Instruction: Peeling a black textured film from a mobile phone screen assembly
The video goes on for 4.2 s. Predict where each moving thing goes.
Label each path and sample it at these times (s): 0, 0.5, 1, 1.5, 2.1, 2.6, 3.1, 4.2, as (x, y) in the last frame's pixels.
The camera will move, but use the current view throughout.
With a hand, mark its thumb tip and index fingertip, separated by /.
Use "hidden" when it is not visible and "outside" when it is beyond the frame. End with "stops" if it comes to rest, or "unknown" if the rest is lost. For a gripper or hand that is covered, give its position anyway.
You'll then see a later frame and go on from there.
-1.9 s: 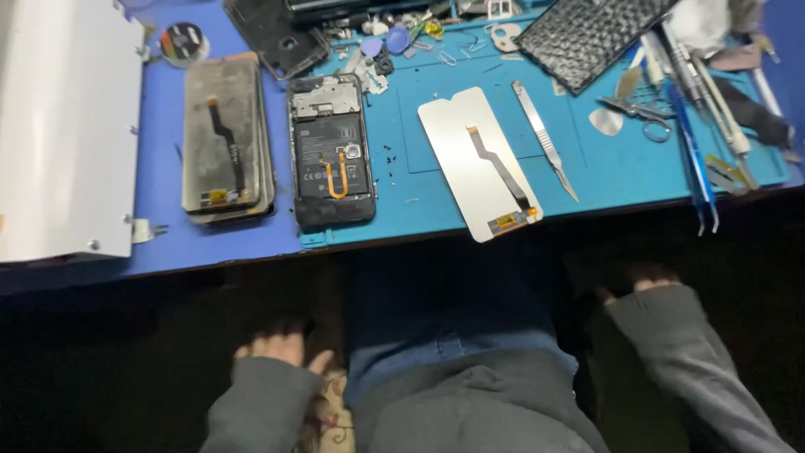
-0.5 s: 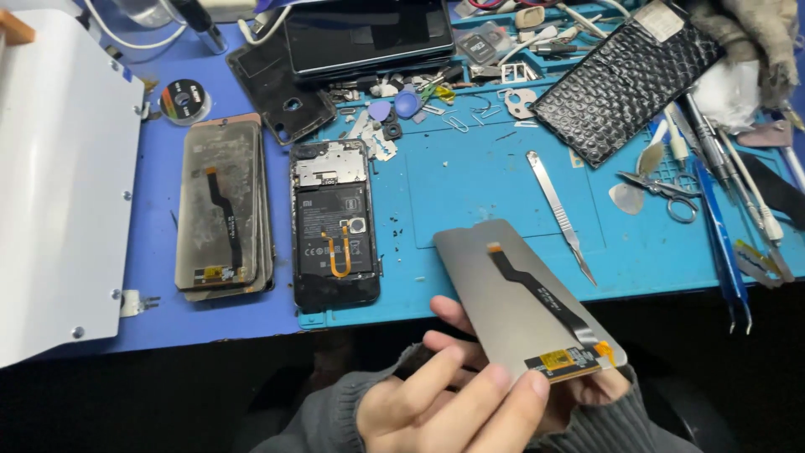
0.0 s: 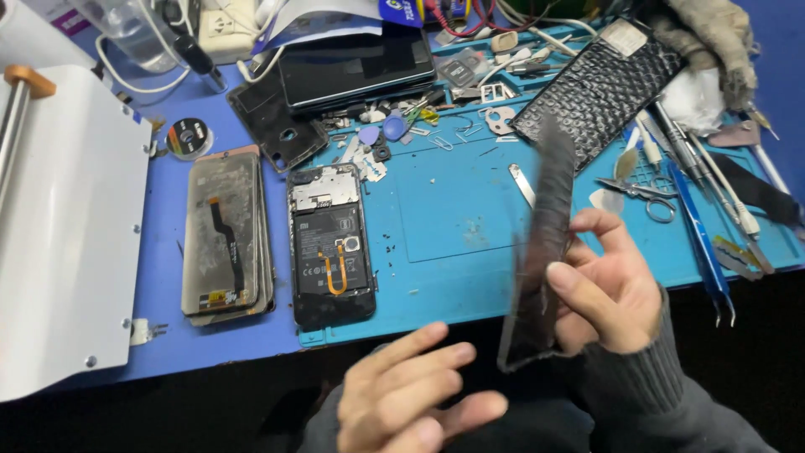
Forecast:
phone screen assembly with black textured film: (538, 245) (514, 261) (527, 286) (541, 298) (499, 269) (541, 297) (516, 247) (336, 265)
left hand: (501, 403)/(434, 422) (501, 266)/(475, 214) (505, 282)/(498, 253) (482, 317)/(487, 234) (437, 242)/(431, 241) (507, 307)/(498, 276) (491, 206)/(480, 181) (328, 239)/(345, 187)
right hand: (558, 270)/(576, 228) (539, 290)/(588, 210) (579, 223)/(564, 182) (567, 232)/(563, 219) (554, 226)/(529, 203) (575, 217)/(578, 215) (534, 141)/(543, 131) (798, 220)/outside

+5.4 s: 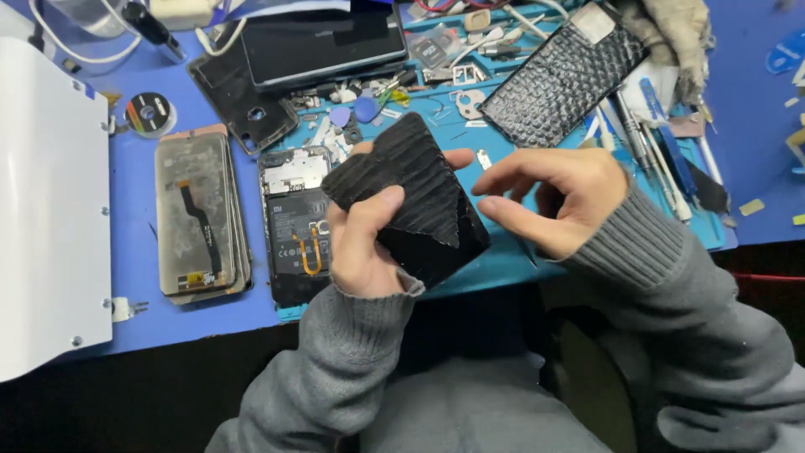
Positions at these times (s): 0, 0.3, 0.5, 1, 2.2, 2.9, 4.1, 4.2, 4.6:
phone screen assembly with black textured film: (407, 201) (392, 205) (400, 213) (415, 201) (451, 200) (454, 200) (470, 217) (475, 221) (475, 228)
silver scalpel: (485, 164) (499, 188) (491, 182) hidden hidden hidden hidden hidden hidden
left hand: (389, 191)/(412, 161) (376, 202)/(391, 165) (382, 209)/(391, 174) (404, 196)/(413, 176) (455, 190)/(438, 163) (439, 196)/(424, 158) (424, 203)/(422, 192) (410, 208)/(417, 184) (399, 205)/(411, 204)
right hand: (489, 194)/(488, 191) (504, 216)/(526, 203) (523, 205)/(534, 200) (626, 155)/(643, 149) (481, 167)/(485, 163) (490, 184)/(496, 172) (513, 190)/(519, 177) (515, 190)/(520, 178) (511, 197)/(513, 183)

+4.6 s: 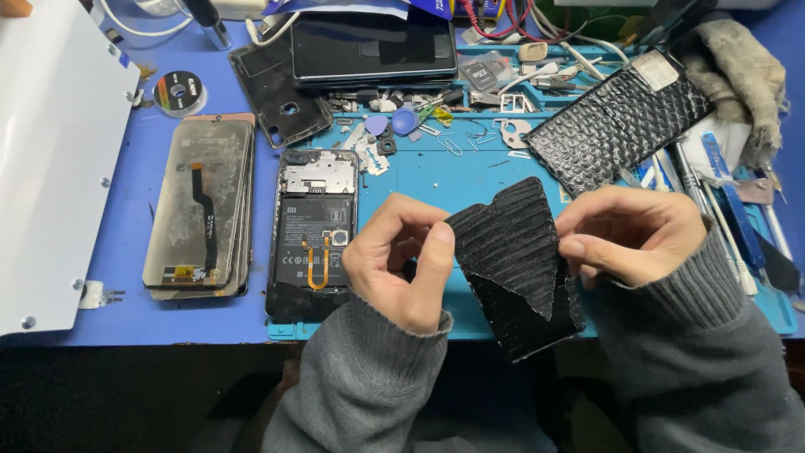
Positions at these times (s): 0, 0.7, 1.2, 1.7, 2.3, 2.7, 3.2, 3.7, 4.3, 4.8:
phone screen assembly with black textured film: (518, 269) (527, 265) (512, 278) (506, 280) (521, 286) (515, 290) (518, 287) (513, 283) (524, 278) (546, 231)
left hand: (442, 226)/(453, 228) (455, 221)/(462, 230) (468, 217)/(473, 222) (437, 227)/(467, 212) (471, 224)/(485, 216) (492, 226)/(490, 241) (500, 233)/(507, 238) (494, 226)/(492, 234) (490, 235)/(468, 150) (487, 224)/(483, 247)
right hand: (558, 242)/(562, 227) (567, 241)/(564, 227) (552, 253)/(551, 239) (544, 250)/(545, 233) (539, 259)/(541, 242) (536, 264)/(540, 249) (537, 261)/(543, 249) (537, 253)/(529, 251) (551, 244)/(551, 250) (584, 203)/(584, 204)

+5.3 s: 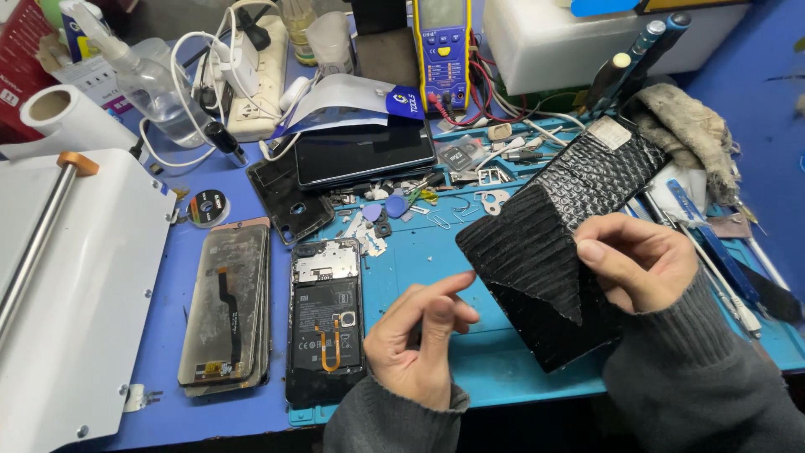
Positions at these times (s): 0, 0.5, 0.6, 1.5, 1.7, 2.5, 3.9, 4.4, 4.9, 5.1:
phone screen assembly with black textured film: (541, 277) (514, 284) (510, 282) (493, 296) (491, 296) (496, 301) (504, 306) (512, 304) stops
left hand: (450, 299)/(471, 281) (468, 298)/(471, 310) (462, 293)/(466, 305) (437, 290)/(444, 287) (445, 293)/(443, 287) (445, 301)/(451, 289) (519, 253)/(509, 249) (514, 243)/(530, 237) (530, 236)/(530, 240) (524, 234)/(523, 237)
right hand: (580, 246)/(576, 249) (558, 261)/(560, 269) (557, 262)/(559, 270) (542, 278)/(539, 285) (540, 278)/(539, 281) (545, 276)/(544, 282) (547, 230)/(538, 228) (550, 228)/(541, 229) (560, 225)/(545, 225) (548, 224)/(539, 222)

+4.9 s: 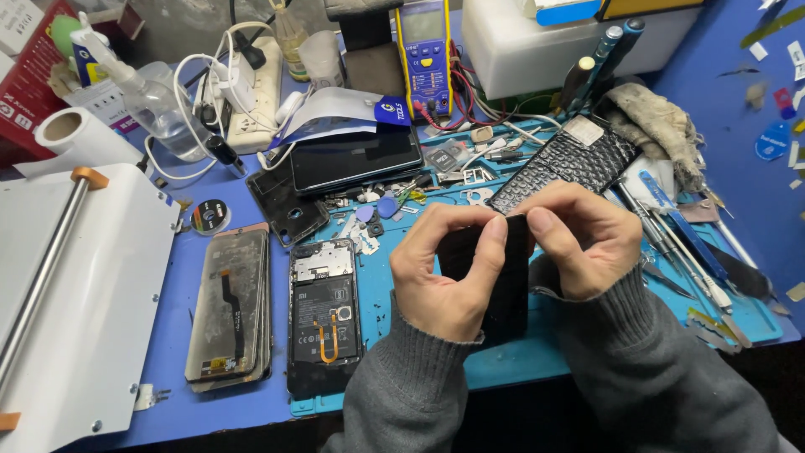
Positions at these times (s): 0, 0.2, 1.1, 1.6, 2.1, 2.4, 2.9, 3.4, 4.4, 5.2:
left hand: (501, 215)/(502, 219) (496, 214)/(496, 218) (502, 220)/(497, 217) (505, 222)/(500, 219) (495, 228)/(492, 223) (497, 231)/(499, 226) (499, 231)/(500, 227) (503, 235)/(502, 228) (483, 239)/(496, 234) (492, 235)/(502, 234)
right hand: (533, 208)/(521, 210) (523, 209)/(514, 207) (526, 211)/(518, 211) (525, 218)/(517, 213) (536, 227)/(525, 230) (533, 219)/(525, 226) (529, 222)/(527, 226) (529, 222)/(528, 229) (538, 238)/(527, 227) (523, 236)/(515, 234)

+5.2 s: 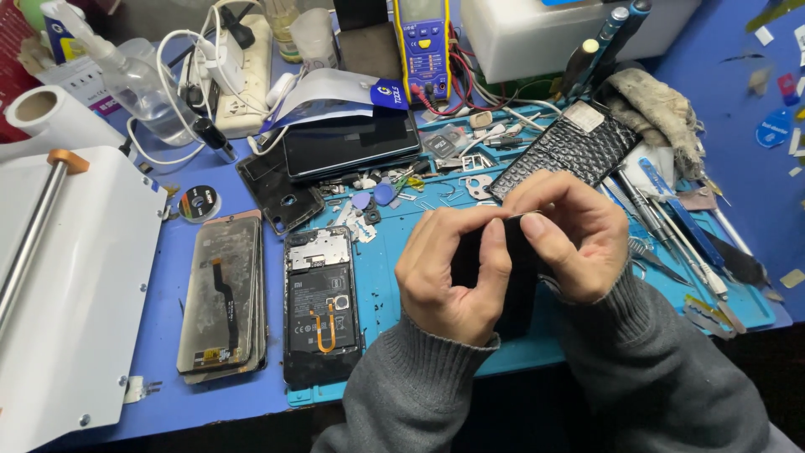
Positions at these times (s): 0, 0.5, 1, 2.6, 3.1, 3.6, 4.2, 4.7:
left hand: (496, 219)/(507, 218) (490, 217)/(498, 214) (485, 208)/(492, 208) (445, 233)/(426, 221) (479, 240)/(473, 226) (483, 222)/(489, 223) (473, 228)/(486, 218) (470, 241)/(485, 219)
right hand: (526, 221)/(517, 220) (525, 211)/(509, 209) (518, 199)/(505, 202) unknown

